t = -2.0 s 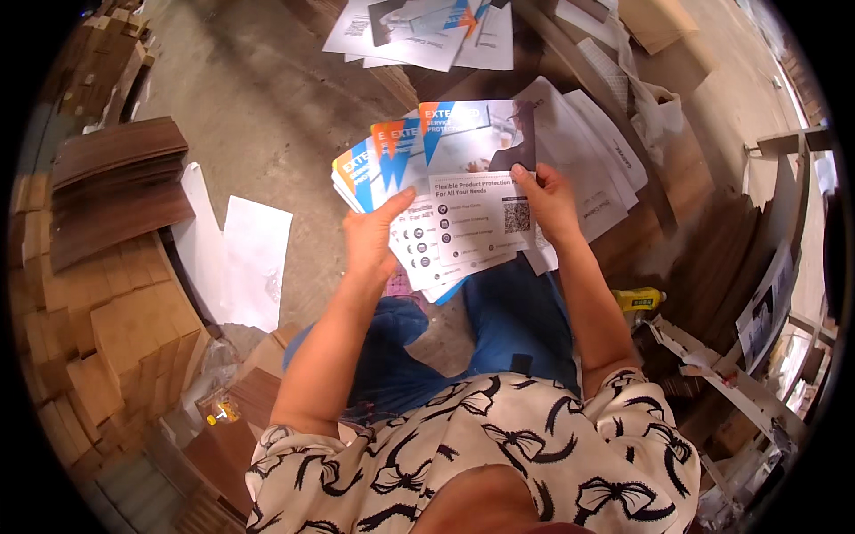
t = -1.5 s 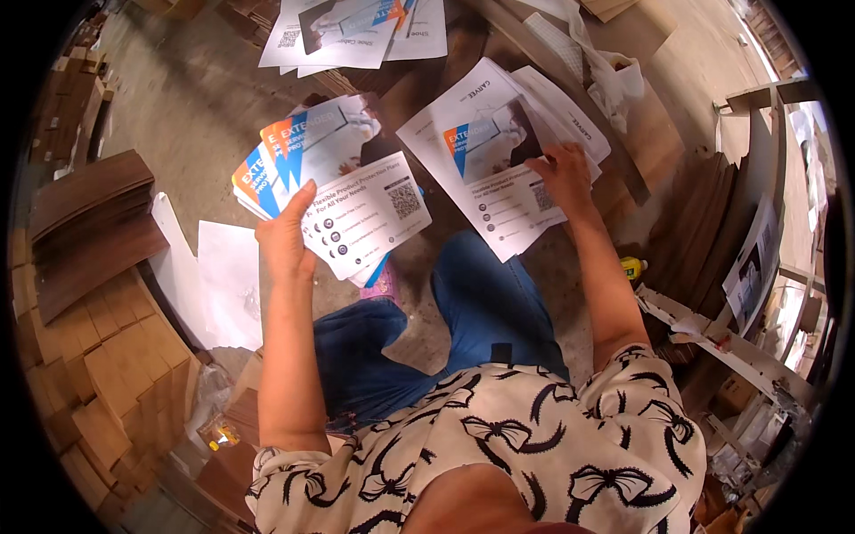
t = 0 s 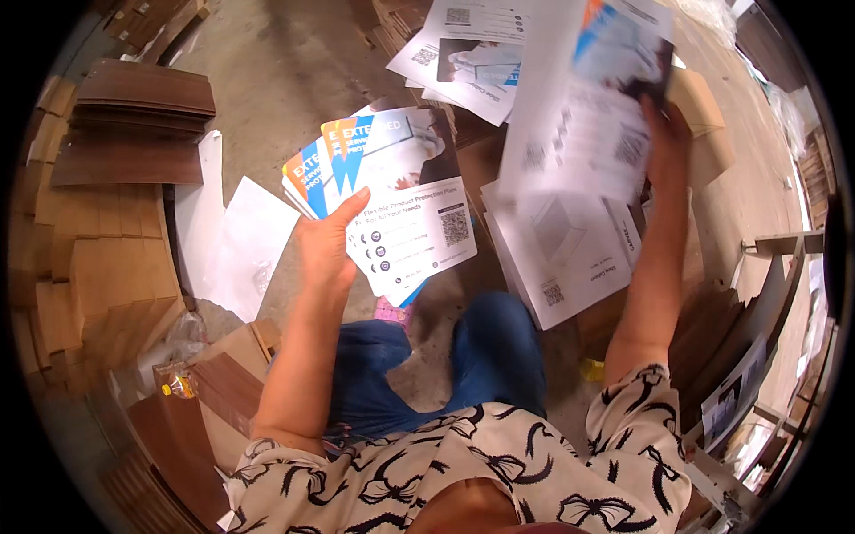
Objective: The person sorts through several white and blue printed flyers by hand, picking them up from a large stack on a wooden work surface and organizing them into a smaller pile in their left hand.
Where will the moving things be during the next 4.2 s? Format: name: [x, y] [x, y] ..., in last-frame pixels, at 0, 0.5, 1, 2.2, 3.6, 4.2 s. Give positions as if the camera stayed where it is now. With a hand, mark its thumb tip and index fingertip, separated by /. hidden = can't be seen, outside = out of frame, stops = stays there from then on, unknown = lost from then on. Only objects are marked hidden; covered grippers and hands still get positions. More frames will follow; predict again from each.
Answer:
stack of blue and white flyers: [390, 203] [386, 202] [361, 198] [378, 200] [358, 186] [372, 211]
blue and white flyer: [608, 100] [500, 45] [476, 41] [476, 41] hidden hidden
blue and white flyer: hidden hidden [443, 189] [542, 236] [485, 41] [484, 46]
white instruction manual: [574, 107] [462, 51] [436, 47] [436, 47] hidden hidden
white instruction manual: [564, 251] [564, 251] [564, 251] [564, 251] [443, 43] [441, 53]
left hand: [367, 194]/[351, 174] [369, 193]/[359, 178] [375, 200]/[365, 180] [352, 199]/[339, 177] [332, 186]/[321, 168] [396, 210]/[384, 189]
right hand: [642, 101]/[641, 95] [524, 57]/[535, 57] [481, 182]/[478, 187] [570, 219]/[578, 205] [508, 37]/[525, 31] [488, 196]/[489, 205]

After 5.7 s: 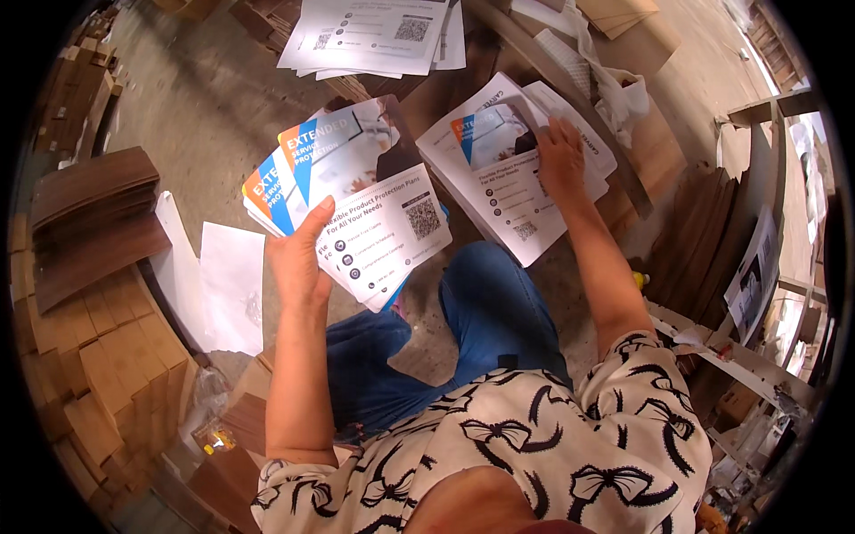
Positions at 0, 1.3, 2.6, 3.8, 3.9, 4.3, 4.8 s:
stack of blue and white flyers: [354, 200] [336, 192] [331, 204] [336, 197] [343, 201] [367, 207] [373, 209]
blue and white flyer: [508, 174] outside [289, 48] [400, 15] stops
blue and white flyer: hidden hidden hidden [449, 203] [449, 202] [527, 189] [524, 189]
white instruction manual: [478, 150] [466, 15] [430, 44] stops
left hand: [332, 204]/[312, 187] [310, 202]/[289, 185] [311, 210]/[291, 197] [356, 202]/[343, 188] [371, 201]/[353, 188] [350, 202]/[328, 192] [353, 205]/[329, 190]
right hand: [545, 146]/[541, 134] outside [371, 47]/[349, 37] [485, 168]/[477, 178] [483, 167]/[473, 178] [541, 159]/[544, 157] [549, 164]/[555, 154]

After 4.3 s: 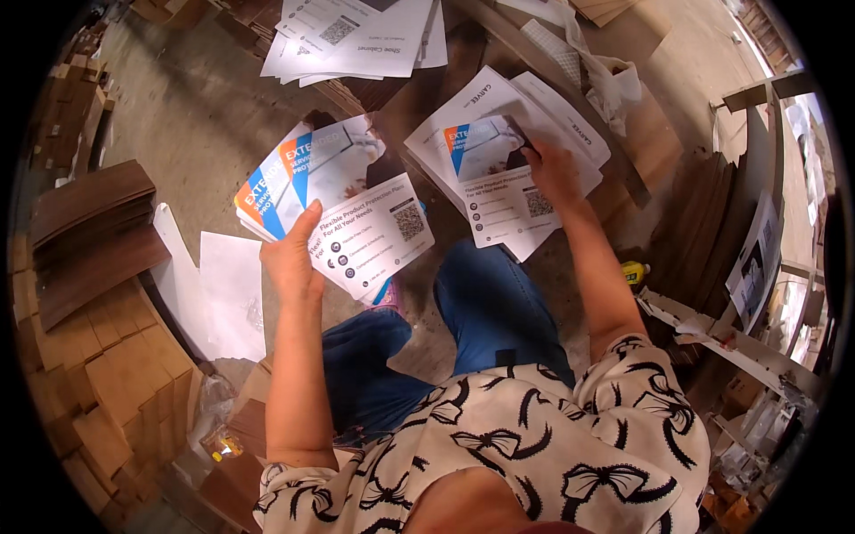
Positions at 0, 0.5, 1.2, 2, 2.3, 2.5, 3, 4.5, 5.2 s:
stack of blue and white flyers: [338, 210] [344, 212] [329, 204] [314, 210] [271, 211] [299, 219] [318, 218] [319, 218] [312, 229]
blue and white flyer: [501, 180] [498, 180] [552, 164] outside [296, 26] [296, 26] [296, 26] hidden hidden
blue and white flyer: hidden hidden hidden hidden [341, 203] [391, 182] [495, 184] [282, 43] [282, 43]
white instruction manual: [474, 127] [474, 127] [498, 164] [362, 30] [318, 49] [318, 49] [318, 49] hidden hidden
left hand: [319, 206]/[300, 197] [322, 209]/[302, 195] [301, 212]/[280, 199] [292, 208]/[277, 197] [299, 212]/[282, 196] [306, 218]/[292, 201] [310, 219]/[290, 202] [307, 216]/[295, 202] [305, 224]/[297, 209]
right hand: [521, 148]/[524, 146] [530, 153]/[536, 142] [588, 137]/[583, 112] outside [386, 163]/[385, 158] [437, 155]/[439, 162] [526, 151]/[525, 134] [388, 118]/[388, 105] [377, 189]/[379, 191]

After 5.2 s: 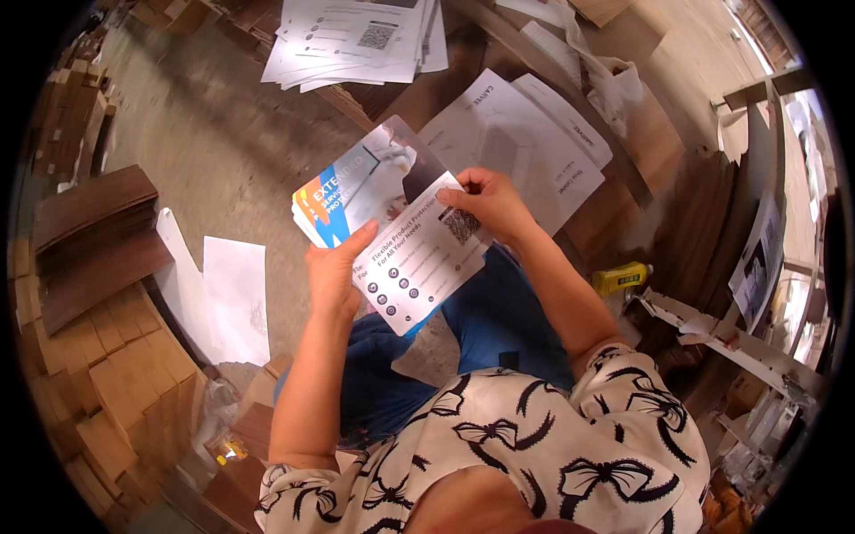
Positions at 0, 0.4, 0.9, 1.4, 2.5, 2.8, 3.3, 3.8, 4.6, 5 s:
stack of blue and white flyers: [377, 230] [359, 236] [357, 217] [361, 215] [356, 221] [349, 229] [336, 239] [360, 222] stops
blue and white flyer: [401, 214] [419, 192] [502, 172] [500, 179] [380, 16] [363, 27] stops
blue and white flyer: hidden hidden hidden hidden hidden [358, 217] [386, 202] [515, 180] [503, 187] [510, 157]
white instruction manual: [508, 147] [508, 147] [508, 147] [508, 147] [352, 47] [329, 63] stops
white instruction manual: hidden hidden hidden hidden [478, 164] [478, 164] [478, 164] [478, 164] [478, 164] [491, 206]
left hand: [373, 225]/[355, 208] [360, 226]/[342, 211] [335, 220]/[316, 206] [340, 221]/[321, 206] [347, 219]/[327, 206] [347, 222]/[327, 208] [349, 230]/[330, 212] [344, 228]/[321, 213] [349, 230]/[329, 213] [351, 228]/[332, 212]
right hand: [444, 191]/[441, 193] [477, 177]/[473, 183] [536, 155]/[538, 142] [536, 162]/[539, 152] outside [419, 176]/[421, 178] [443, 186]/[442, 189] [552, 157]/[549, 143] [544, 166]/[541, 149] [554, 164]/[554, 154]

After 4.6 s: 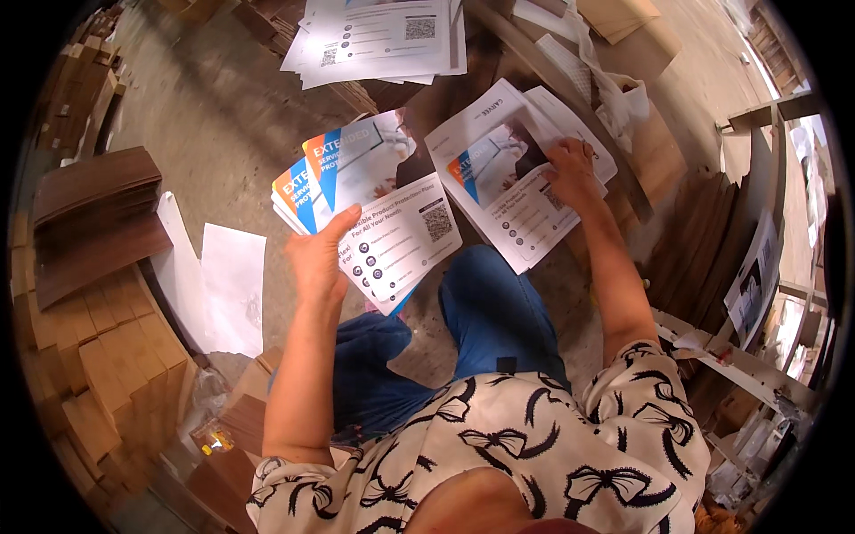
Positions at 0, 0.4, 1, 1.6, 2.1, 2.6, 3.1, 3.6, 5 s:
stack of blue and white flyers: [374, 210] [371, 210] [368, 214] [355, 226] [350, 213] [366, 212] [370, 210] [362, 211] [341, 203]
blue and white flyer: [510, 187] [519, 157] outside [380, 16] [380, 16] [380, 16] [380, 16] hidden hidden
blue and white flyer: hidden hidden hidden [383, 202] [466, 188] [517, 180] [524, 182] [483, 1] [367, 25]
white instruction manual: [484, 147] [500, 194] [412, 18] [359, 53] [359, 53] [359, 53] [359, 53] [359, 53] hidden
white instruction manual: hidden hidden [473, 170] [473, 170] [473, 170] [473, 170] [486, 149] [424, 41] [344, 45]
left hand: [357, 212]/[339, 196] [360, 209]/[342, 194] [360, 211]/[343, 195] [364, 209]/[346, 194] [345, 210]/[329, 200] [355, 212]/[337, 200] [356, 210]/[339, 198] [352, 211]/[338, 198] [329, 203]/[309, 194]
right hand: [551, 171]/[549, 154] [561, 168]/[561, 159] outside [432, 164]/[447, 175] [498, 162]/[496, 172] [541, 157]/[545, 145] [550, 158]/[548, 144] outside [533, 145]/[538, 140]

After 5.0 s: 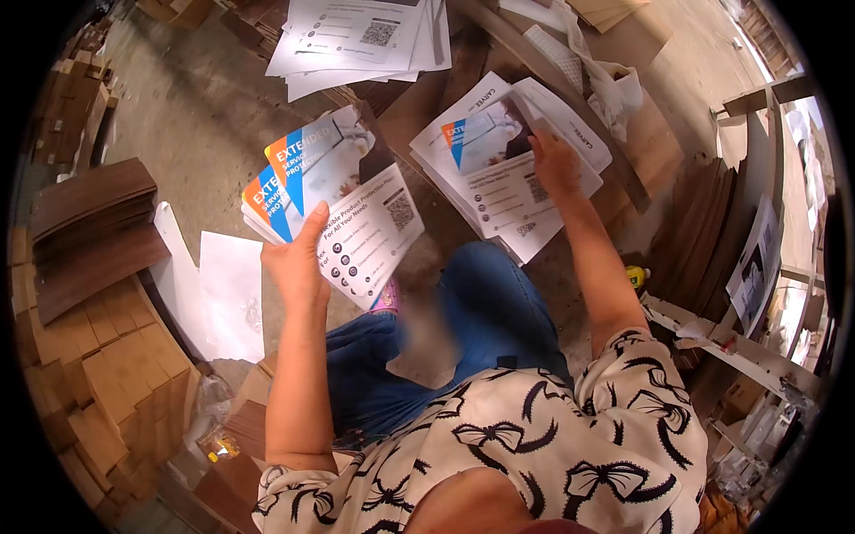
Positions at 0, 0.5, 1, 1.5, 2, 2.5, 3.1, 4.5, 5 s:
stack of blue and white flyers: [338, 207] [359, 212] [353, 215] [362, 210] [341, 226] [328, 219] [350, 215] stops
blue and white flyer: [497, 167] [502, 178] [529, 179] [378, 5] [318, 26] [318, 26] [318, 26] [318, 26] hidden
blue and white flyer: hidden hidden hidden hidden [348, 203] [441, 194] [496, 179] [548, 4] [338, 28]
white instruction manual: [468, 140] [468, 140] [502, 158] [361, 39] [311, 51] [311, 51] [311, 51] [311, 51] hidden
white instruction manual: hidden hidden hidden [453, 134] [453, 134] [453, 134] [453, 134] [461, 17] [309, 56]
left hand: [325, 208]/[305, 199] [341, 211]/[323, 202] [339, 211]/[322, 199] [346, 207]/[330, 197] [346, 213]/[331, 200] [329, 213]/[311, 205] [336, 215]/[319, 204] stops
right hand: [531, 139]/[535, 133] [533, 153]/[537, 143] [578, 144]/[568, 110] outside [424, 172]/[430, 182] [479, 170]/[483, 176] [524, 158]/[527, 139] [618, 11]/outside [430, 92]/[436, 93]

